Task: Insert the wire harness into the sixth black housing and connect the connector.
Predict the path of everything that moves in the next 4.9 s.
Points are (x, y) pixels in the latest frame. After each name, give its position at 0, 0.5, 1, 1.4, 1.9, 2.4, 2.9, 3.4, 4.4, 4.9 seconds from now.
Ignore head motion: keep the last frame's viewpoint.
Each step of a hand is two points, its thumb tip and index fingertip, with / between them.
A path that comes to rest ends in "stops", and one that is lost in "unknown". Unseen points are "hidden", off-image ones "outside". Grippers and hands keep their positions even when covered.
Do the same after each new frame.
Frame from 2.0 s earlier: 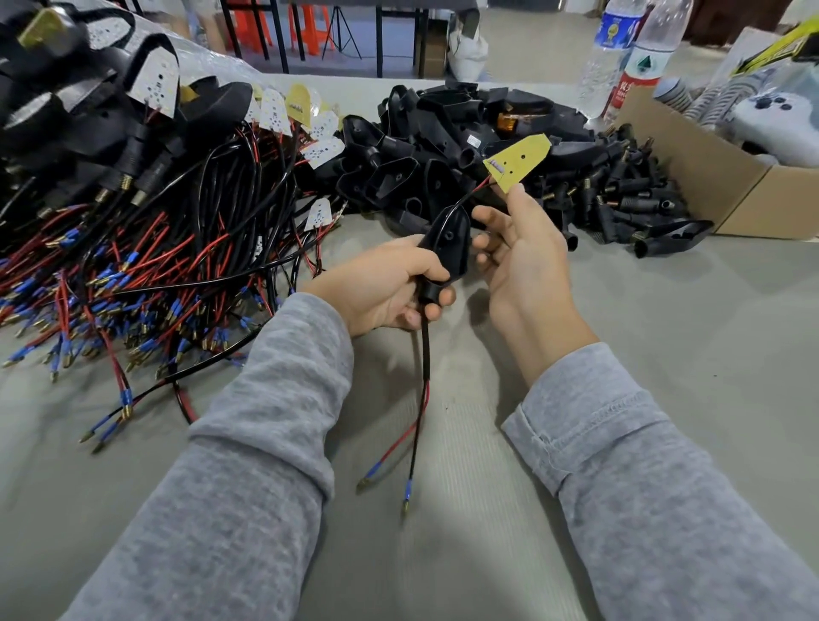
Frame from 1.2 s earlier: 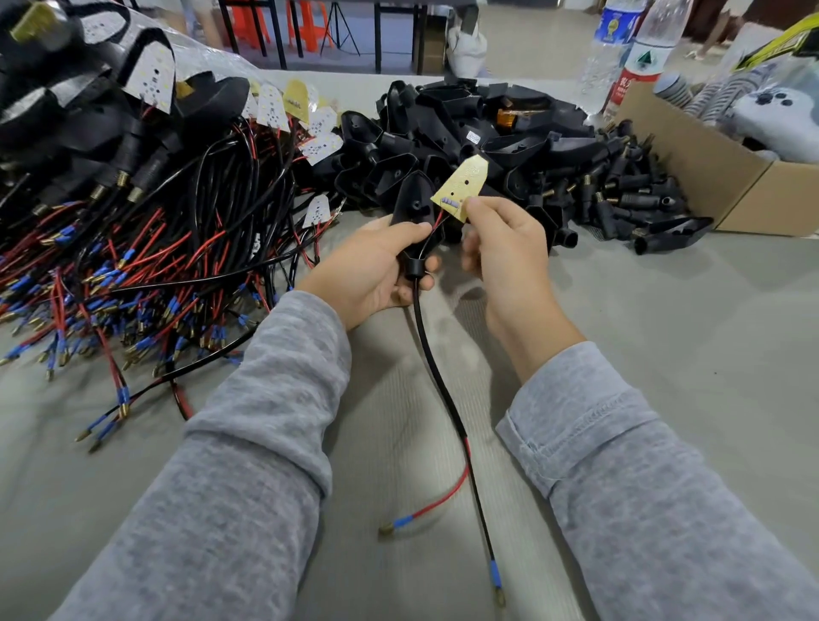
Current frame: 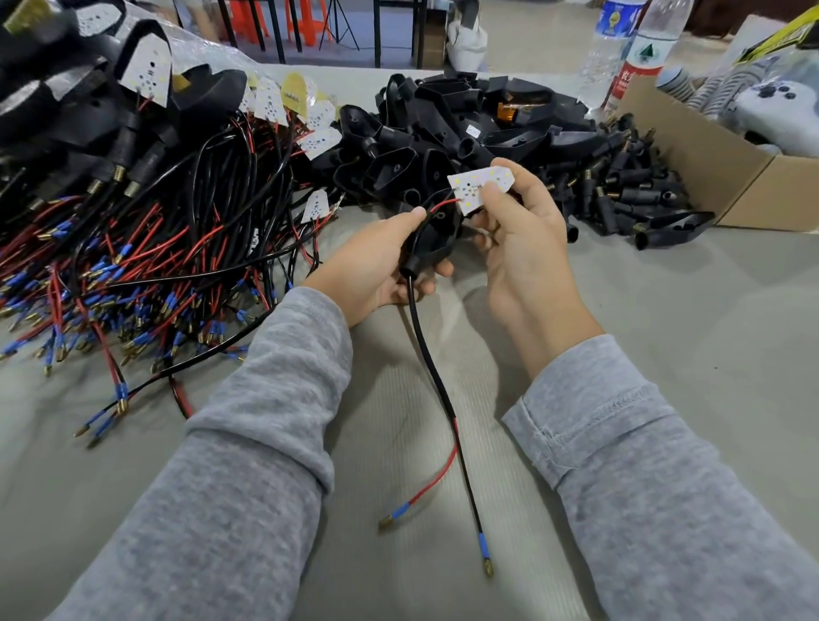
black plastic lamp housing: (433, 237) (427, 247) (428, 246) (437, 219) (361, 183) (358, 200) (367, 209) (393, 213) (427, 250) (422, 250)
wire harness with yellow and white LED board: (420, 335) (411, 346) (416, 358) (416, 353) (432, 312) (464, 235) (466, 230) (453, 203) (496, 208) (494, 198)
left hand: (420, 209)/(443, 242) (416, 197)/(444, 242) (433, 211)/(448, 227) (448, 238)/(452, 227) (388, 201)/(377, 173) (388, 199)/(374, 176) (381, 205)/(373, 190) (396, 202)/(384, 199) (451, 249)/(461, 224) (447, 251)/(446, 226)
right hand: (481, 190)/(488, 165) (463, 205)/(467, 181) (442, 210)/(437, 174) (440, 212)/(460, 175) (399, 258)/(397, 236) (460, 228)/(447, 213) (473, 225)/(459, 219) (445, 217)/(451, 184) (475, 208)/(461, 198) (489, 197)/(511, 182)

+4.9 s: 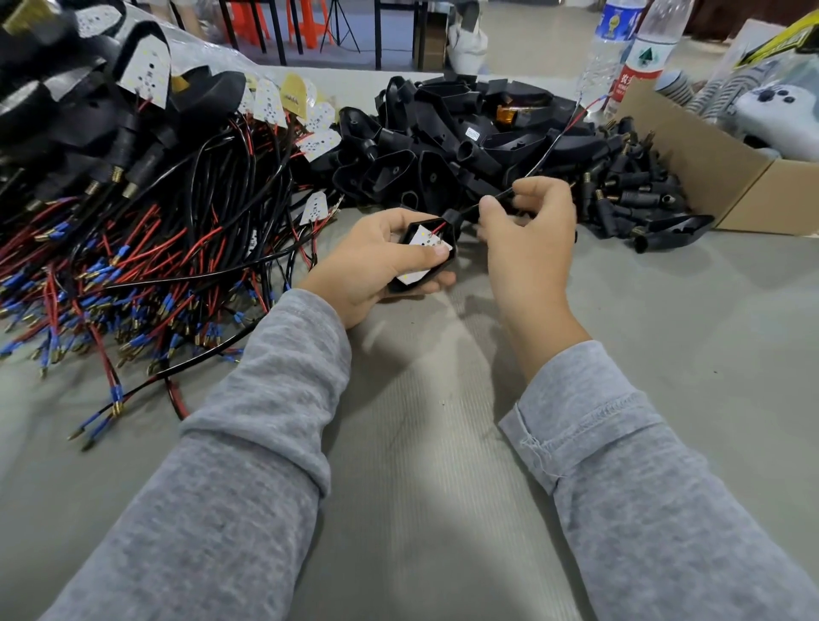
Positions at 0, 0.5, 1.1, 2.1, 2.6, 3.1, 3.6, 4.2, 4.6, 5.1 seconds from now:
black plastic lamp housing: (421, 253) (442, 324) (458, 357) (441, 400) (436, 432) (430, 441) (432, 453) (433, 470) stops
wire harness with yellow and white LED board: (493, 201) (492, 250) (490, 268) (390, 303) (385, 319) (386, 324) (390, 330) (394, 335) stops
black cylindrical connector with threaded metal tip: hidden hidden hidden hidden hidden hidden hidden hidden (555, 277) (540, 242)
empty black plastic housing: (529, 242) (529, 242) (529, 242) (529, 242) (529, 242) (529, 242) (529, 242) (529, 242) (519, 242) (445, 248)
left hand: (446, 254)/(445, 229) (478, 326)/(475, 286) (474, 330)/(474, 308) (355, 213)/(370, 192) (374, 208)/(402, 198) (372, 200)/(398, 195) (381, 210)/(402, 208) (381, 222)/(405, 219) stops
right hand: (488, 200)/(510, 185) (510, 202)/(523, 177) (499, 210)/(485, 197) (459, 219)/(444, 233) (586, 231)/(592, 217) (587, 219)/(588, 222) (576, 215)/(572, 219) (572, 218)/(565, 214) (573, 234)/(566, 212) (516, 250)/(533, 219)

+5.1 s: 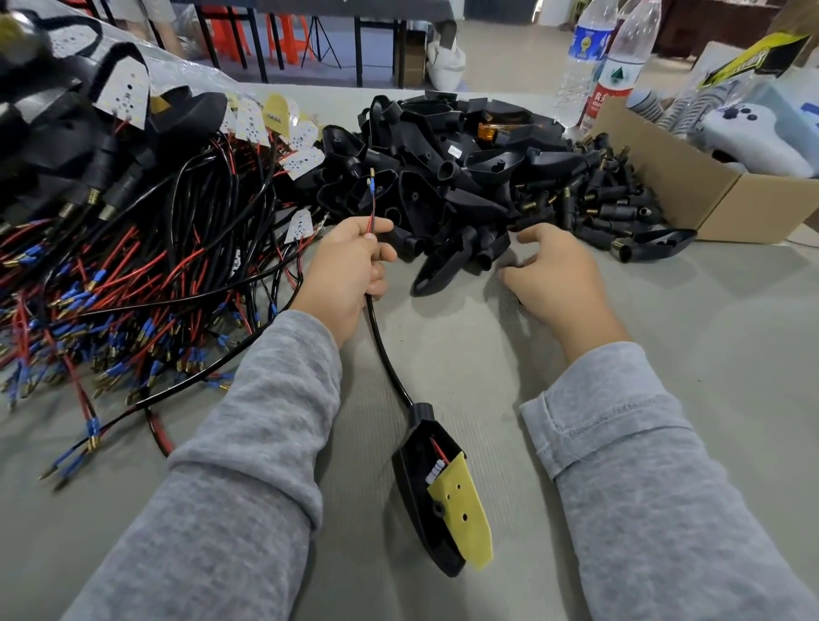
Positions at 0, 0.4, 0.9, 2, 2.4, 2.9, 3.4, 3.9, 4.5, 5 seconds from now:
black plastic lamp housing: (427, 493) (429, 498) (425, 534) (425, 555) (423, 560) (430, 560) stops
wire harness with yellow and white LED board: (384, 359) (384, 358) (395, 376) (419, 387) (401, 393) (382, 389) (370, 389) stops
black cylindrical connector with threaded metal tip: (525, 256) (509, 225) (471, 250) (472, 264) (473, 269) (482, 239) (471, 246) (470, 222) (476, 220) (464, 220)
left hand: (367, 242)/(390, 231) (364, 219)/(388, 215) (422, 226)/(438, 218) (459, 271)/(468, 267) (437, 250)/(443, 259) (404, 233)/(408, 236) (415, 236)/(406, 243) (432, 234)/(441, 230) (428, 240)/(435, 245) (423, 239)/(423, 246)
right hand: (502, 264)/(517, 233) (516, 197)/(509, 193) (459, 231)/(451, 212) (488, 200)/(476, 212) (447, 219)/(437, 231) (448, 228)/(442, 246) (464, 225)/(445, 215) (470, 202)/(464, 208) (475, 200)/(473, 200) (457, 208)/(457, 205)

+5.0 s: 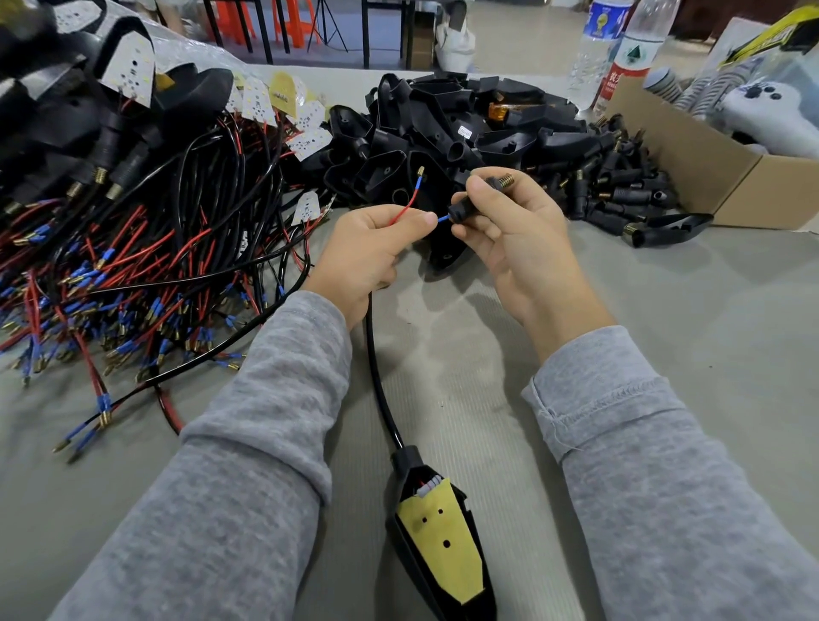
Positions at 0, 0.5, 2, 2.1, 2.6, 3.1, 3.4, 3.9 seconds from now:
black plastic lamp housing: (438, 538) (438, 539) (430, 521) (429, 522) (428, 519) (427, 522) (425, 520) (406, 521)
wire harness with yellow and white LED board: (375, 371) (374, 372) (389, 358) (392, 359) (398, 357) (396, 356) (412, 352) (451, 356)
left hand: (431, 220)/(432, 228) (425, 213)/(415, 229) (415, 231)/(427, 222) (421, 231)/(423, 219) (423, 218)/(419, 200) (385, 187)/(400, 172) (366, 167)/(390, 216) (431, 207)/(439, 231)
right hand: (467, 188)/(467, 185) (464, 192)/(464, 182) (461, 198)/(466, 184) (462, 197)/(467, 184) (490, 178)/(461, 180) (493, 185)/(462, 193) (499, 184)/(467, 189) (517, 183)/(481, 185)

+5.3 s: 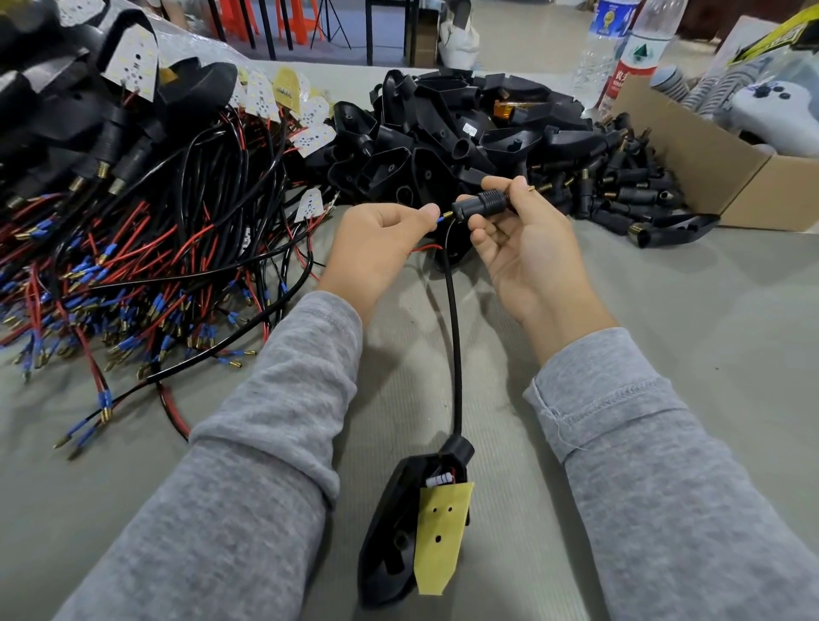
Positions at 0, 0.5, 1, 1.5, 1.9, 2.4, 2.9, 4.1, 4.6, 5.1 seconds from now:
wire harness with yellow and white LED board: (457, 359) (457, 361) (455, 361) (453, 362) (452, 361) (456, 364) (455, 363) (473, 366) (460, 362) (454, 360)
black cylindrical connector with threaded metal tip: (482, 205) (479, 206) (472, 206) (467, 207) (476, 204) (475, 205) (473, 206) (465, 206) (465, 204) (471, 201)
right hand: (516, 182)/(480, 184) (508, 187)/(475, 190) (502, 180)/(470, 189) (497, 182)/(466, 190) (509, 181)/(477, 186) (503, 183)/(470, 188) (503, 182)/(471, 188) (465, 208)/(469, 197) (465, 208)/(472, 197) (469, 207)/(478, 194)

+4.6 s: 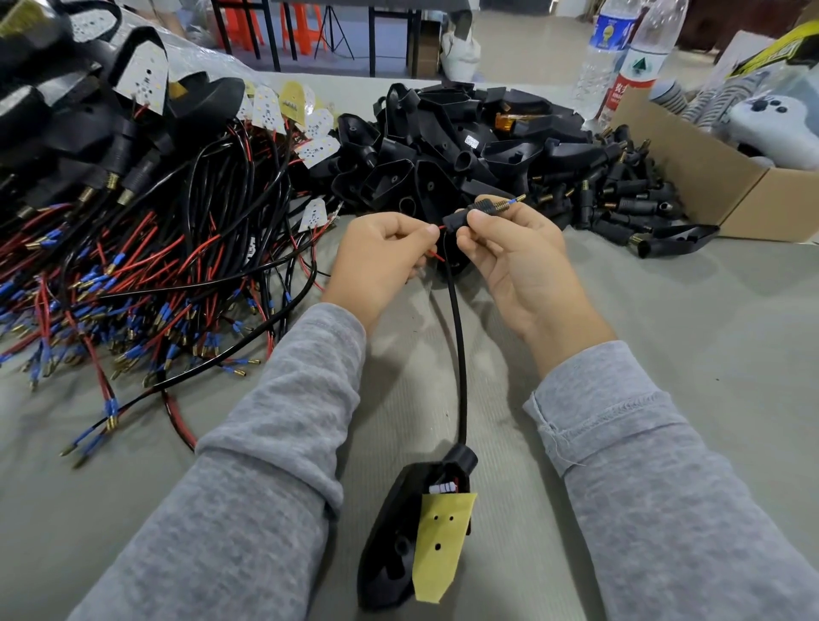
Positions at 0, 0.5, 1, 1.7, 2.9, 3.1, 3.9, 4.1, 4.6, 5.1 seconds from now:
black plastic lamp housing: (403, 531) (404, 533) (401, 534) (410, 532) (406, 529) (408, 522) (408, 505) (406, 501) (411, 495) (406, 474)
wire harness with yellow and white LED board: (462, 371) (456, 369) (457, 372) (443, 366) (442, 363) (439, 356) (443, 350) (437, 347) (427, 344) (438, 330)
black cylindrical connector with threaded metal tip: (467, 215) (473, 213) (468, 218) (476, 214) (484, 215) (472, 221) (485, 222) (484, 226) (473, 227) (497, 214)
left hand: (432, 228)/(438, 238) (431, 227)/(440, 243) (435, 233)/(445, 241) (451, 229)/(456, 239) (452, 249)/(454, 256) (452, 247)/(455, 252) (467, 255)/(465, 266) (463, 254)/(463, 268) (459, 257)/(458, 266) (471, 249)/(466, 274)
right hand: (468, 219)/(474, 208) (471, 219)/(480, 206) (465, 219)/(472, 212) (475, 207)/(479, 209) (486, 202)/(487, 212) (470, 210)/(470, 210) (485, 208)/(482, 213) (482, 209)/(479, 214) (464, 211)/(464, 221) (492, 197)/(497, 209)

